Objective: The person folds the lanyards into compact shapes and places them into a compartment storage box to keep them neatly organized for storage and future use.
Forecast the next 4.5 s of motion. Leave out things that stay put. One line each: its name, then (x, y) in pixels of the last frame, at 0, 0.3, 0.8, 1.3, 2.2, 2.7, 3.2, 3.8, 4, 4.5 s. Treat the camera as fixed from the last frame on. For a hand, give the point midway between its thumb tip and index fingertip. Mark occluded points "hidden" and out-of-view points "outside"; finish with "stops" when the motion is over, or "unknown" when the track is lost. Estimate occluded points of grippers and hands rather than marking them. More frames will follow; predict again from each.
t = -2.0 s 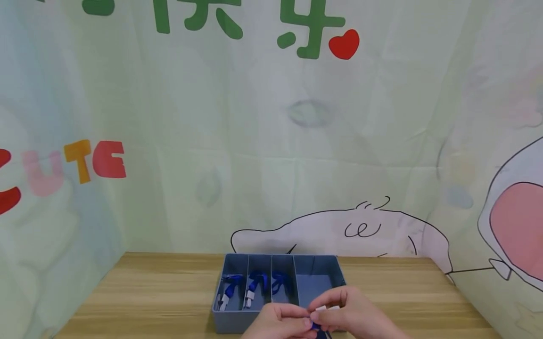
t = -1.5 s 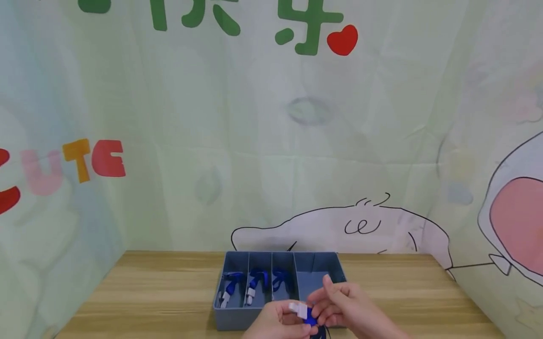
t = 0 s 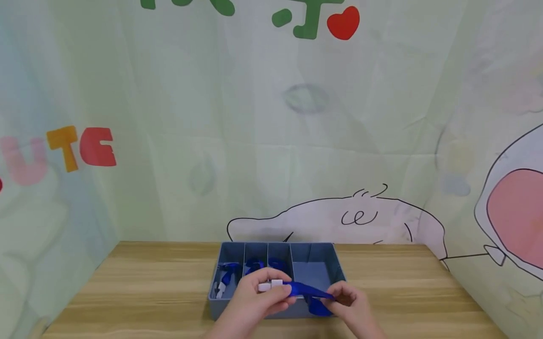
blue lanyard with white clip: (309, 293) (303, 292) (304, 299) (296, 312) (284, 313) (288, 318) (289, 318) (291, 313) (293, 310) (293, 306)
left hand: (279, 281) (262, 289) (250, 304) (236, 304) (232, 307) (234, 312) (234, 313) (245, 308) (253, 307) (273, 301)
right hand: (313, 295) (332, 281) (342, 275) (343, 306) (329, 307) (340, 312) (339, 310) (331, 308) (323, 305) (303, 300)

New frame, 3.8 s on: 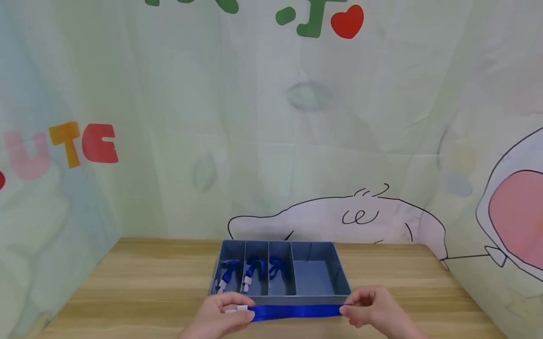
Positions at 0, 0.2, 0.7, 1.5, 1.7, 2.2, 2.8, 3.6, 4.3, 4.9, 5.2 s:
blue lanyard with white clip: (292, 311) (293, 308) (294, 304) (293, 301) (291, 302) (292, 302) (290, 305) (304, 307) (318, 305) (309, 309) (307, 310)
left hand: (246, 305) (254, 305) (274, 299) (282, 296) (281, 295) (282, 294) (283, 301) (282, 302) (290, 312) (279, 303) (277, 303)
right hand: (331, 306) (324, 303) (304, 298) (288, 295) (288, 296) (286, 298) (284, 305) (303, 301) (318, 280) (324, 308) (325, 307)

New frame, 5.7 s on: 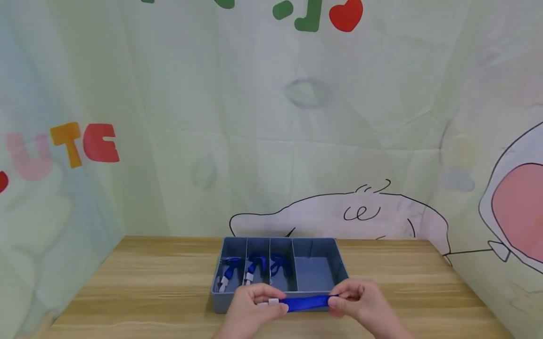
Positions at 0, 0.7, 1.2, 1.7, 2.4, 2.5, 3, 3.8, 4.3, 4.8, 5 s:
blue lanyard with white clip: (304, 303) (301, 299) (299, 300) (301, 298) (300, 297) (300, 297) (300, 297) (303, 314) (302, 317) (305, 325) (304, 319)
left hand: (278, 299) (276, 297) (280, 297) (289, 296) (290, 294) (289, 294) (288, 294) (289, 305) (288, 315) stops
right hand: (318, 296) (314, 292) (309, 293) (300, 294) (295, 290) (294, 291) (295, 294) (297, 308) (301, 313) (308, 316) (319, 294)

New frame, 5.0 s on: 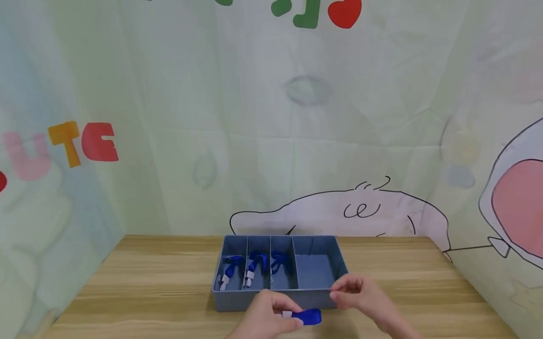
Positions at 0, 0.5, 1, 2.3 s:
blue lanyard with white clip: (305, 316) (306, 309) (303, 300) (319, 240)
left hand: (293, 315) (291, 310) (290, 299) (306, 241)
right hand: (320, 291) (334, 262) stops

